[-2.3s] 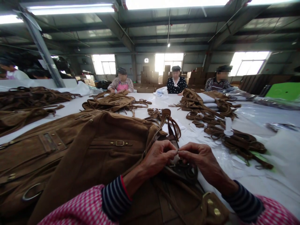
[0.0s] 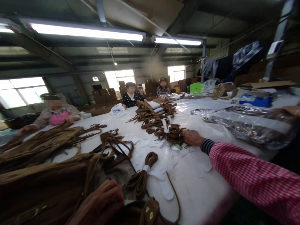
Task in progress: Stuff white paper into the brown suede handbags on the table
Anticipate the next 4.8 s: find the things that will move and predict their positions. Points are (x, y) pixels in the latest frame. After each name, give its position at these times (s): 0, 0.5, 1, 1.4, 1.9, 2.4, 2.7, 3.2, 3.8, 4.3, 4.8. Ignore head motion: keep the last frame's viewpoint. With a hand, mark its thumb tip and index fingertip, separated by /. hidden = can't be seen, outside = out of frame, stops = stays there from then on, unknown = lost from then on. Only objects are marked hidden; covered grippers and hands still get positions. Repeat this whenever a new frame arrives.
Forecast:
brown suede handbag: (61, 194) outside (63, 202) outside outside outside outside outside outside outside outside
small green tag: hidden hidden (187, 128) (146, 153) (121, 179) hidden hidden hidden hidden hidden hidden
left hand: (124, 198)/(121, 209) (117, 188)/(114, 193) (113, 187)/(119, 188) (117, 191)/(116, 195) (114, 188)/(116, 190) (116, 186)/(117, 188) (119, 184)/(115, 190) (111, 174)/(105, 185) (108, 181)/(101, 194) (105, 190)/(99, 202) (117, 197)/(129, 184)
right hand: (186, 137)/(184, 138) (182, 132)/(187, 139) (189, 128)/(190, 130) (149, 156)/(151, 158) (125, 179)/(128, 180) (122, 180)/(123, 181) (121, 179)/(124, 179) (124, 185)/(123, 188) (118, 185)/(118, 186) (118, 185)/(118, 186) (124, 186)/(126, 188)

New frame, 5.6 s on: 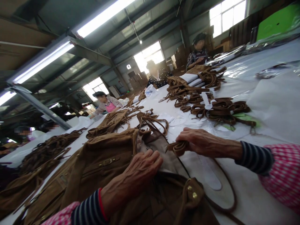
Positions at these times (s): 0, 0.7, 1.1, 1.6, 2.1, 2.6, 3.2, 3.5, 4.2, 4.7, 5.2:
brown suede handbag: (129, 178) (124, 180) (121, 185) (120, 185) (120, 189) (117, 187) (120, 178) (136, 172) (140, 157) (138, 165) (137, 167)
coiled brown strap with white band: (178, 148) (175, 136) (170, 138) (153, 123) (156, 134) hidden hidden hidden hidden hidden hidden
left hand: (153, 168)/(160, 167) (148, 163)/(149, 164) (145, 167)/(143, 170) (146, 169)/(146, 172) (148, 165)/(144, 168) (144, 155)/(142, 158) (149, 160)/(152, 139) (158, 146)/(159, 137) (143, 119)/(144, 122) (139, 116)/(140, 119) unknown
right hand: (186, 145)/(181, 147) (155, 130)/(157, 131) (156, 135)/(156, 133) (153, 123)/(154, 120) (146, 121)/(154, 128) unknown

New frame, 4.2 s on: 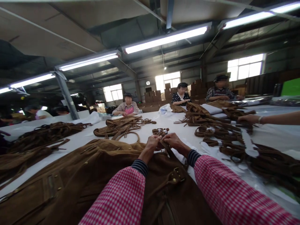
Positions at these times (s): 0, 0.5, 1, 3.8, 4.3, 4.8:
brown suede handbag: (150, 184) (147, 196) (140, 203) hidden (113, 100) (114, 127)
brown suede handbag: (40, 191) (40, 191) (40, 191) (40, 191) (40, 191) (66, 214)
left hand: (164, 136)/(163, 139) (160, 131)/(159, 134) unknown
right hand: (165, 141)/(162, 143) (178, 146)/(174, 148) (199, 173)/(198, 176) unknown

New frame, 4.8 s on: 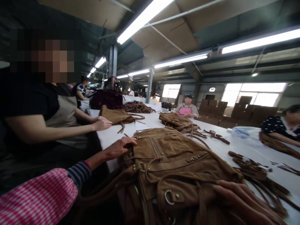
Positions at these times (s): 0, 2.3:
brown suede handbag: (173, 172) outside
left hand: (128, 149)/(137, 145) outside
right hand: (227, 207)/(212, 185) outside

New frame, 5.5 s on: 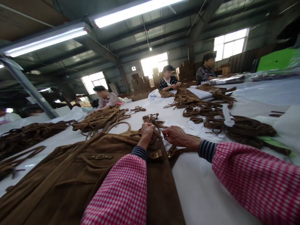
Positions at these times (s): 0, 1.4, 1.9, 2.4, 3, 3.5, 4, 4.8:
brown suede handbag: (103, 181) (112, 181) (88, 197) (92, 203) (74, 209) (118, 150) (111, 157) (119, 157)
left hand: (153, 123)/(151, 123) (157, 137)/(165, 129) (165, 182)/(168, 184) (153, 182)/(142, 177) (135, 181)/(135, 186) unknown
right hand: (167, 136)/(165, 138) outside (184, 186)/(182, 189) (168, 181)/(168, 182) (152, 164)/(152, 163) (147, 164)/(150, 156) (152, 176)/(150, 174) (219, 129)/(214, 124)

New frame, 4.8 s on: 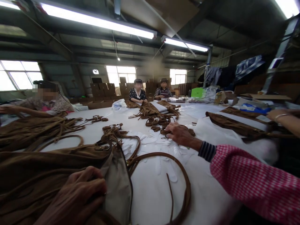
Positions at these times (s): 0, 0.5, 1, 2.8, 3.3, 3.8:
brown suede handbag: (61, 184) (65, 184) (58, 197) hidden hidden (57, 193)
folded brown strap with metal clasp: (169, 131) (174, 124) (162, 149) stops
right hand: (168, 136)/(166, 133) (171, 122)/(171, 120) (172, 151)/(171, 151) (193, 136)/(192, 138) (192, 136)/(192, 138) (193, 135)/(195, 138)

